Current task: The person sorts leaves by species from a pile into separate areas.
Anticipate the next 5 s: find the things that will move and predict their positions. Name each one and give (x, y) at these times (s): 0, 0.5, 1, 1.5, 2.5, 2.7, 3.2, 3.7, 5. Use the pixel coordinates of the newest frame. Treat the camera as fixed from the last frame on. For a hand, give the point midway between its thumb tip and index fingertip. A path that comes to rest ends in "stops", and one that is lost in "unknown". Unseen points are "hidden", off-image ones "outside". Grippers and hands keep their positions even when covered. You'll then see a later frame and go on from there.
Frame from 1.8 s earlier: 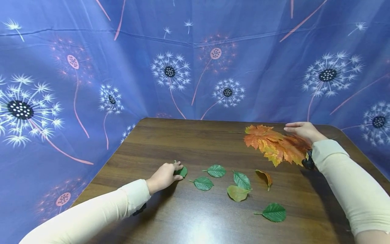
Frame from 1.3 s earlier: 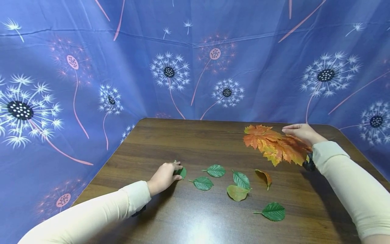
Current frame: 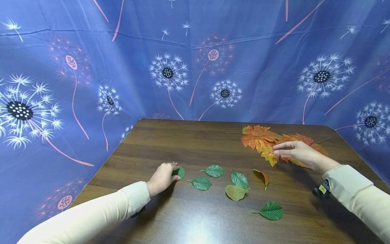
small orange oval leaf: (263, 176) (263, 176) (263, 176) (262, 177) (255, 164) (251, 159) (241, 151) (231, 141) (224, 134)
right hand: (279, 150) (271, 165) (266, 171) (265, 174) (260, 166) (257, 160) (247, 151) (237, 142) (231, 133)

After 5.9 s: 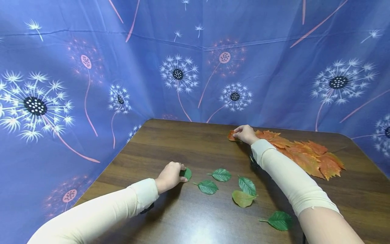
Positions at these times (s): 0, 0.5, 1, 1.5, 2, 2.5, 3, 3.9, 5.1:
right hand: (238, 135) (243, 134) (245, 135) (246, 141) (247, 148) (248, 151) (249, 159) (247, 188) (248, 199)

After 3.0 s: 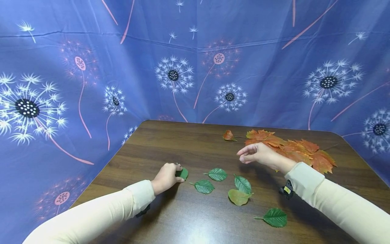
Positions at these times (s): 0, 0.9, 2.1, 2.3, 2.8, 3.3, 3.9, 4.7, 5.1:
yellow-green oval leaf: (238, 197) (238, 197) (239, 195) (239, 195) (240, 194) (239, 189) (238, 176) (237, 164) (235, 156)
right hand: (244, 158) (243, 186) (244, 198) (244, 196) (244, 193) (243, 187) (242, 174) (242, 161) (240, 153)

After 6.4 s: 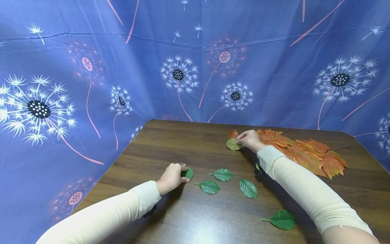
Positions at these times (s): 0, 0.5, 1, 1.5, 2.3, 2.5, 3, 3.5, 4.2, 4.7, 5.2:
right hand: (242, 142) (241, 141) (242, 139) (246, 137) (246, 138) (247, 141) (251, 146) (258, 154) (273, 162) (281, 183) (286, 207)

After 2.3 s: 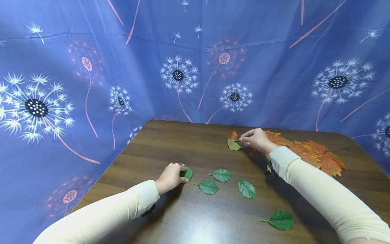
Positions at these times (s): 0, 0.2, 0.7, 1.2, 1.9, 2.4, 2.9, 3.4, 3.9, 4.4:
dark green veined leaf: (281, 220) (281, 220) (281, 220) (281, 220) (281, 220) (281, 220) (281, 220) (281, 221) (282, 217) (280, 211)
right hand: (245, 139) (246, 142) (250, 147) (258, 154) (273, 163) (281, 184) (286, 208) (285, 220) (286, 219) (284, 210)

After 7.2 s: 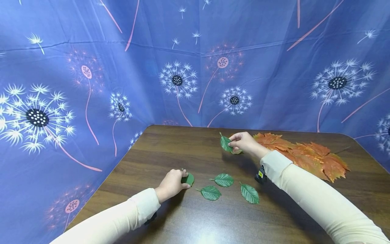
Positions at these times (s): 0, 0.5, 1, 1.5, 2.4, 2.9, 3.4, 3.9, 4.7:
dark green veined leaf: (227, 144) (223, 140) (220, 138) (217, 137) (214, 141) stops
right hand: (232, 145) (228, 140) (227, 137) (224, 136) (220, 140) (223, 137) (227, 135) (228, 134) (232, 141)

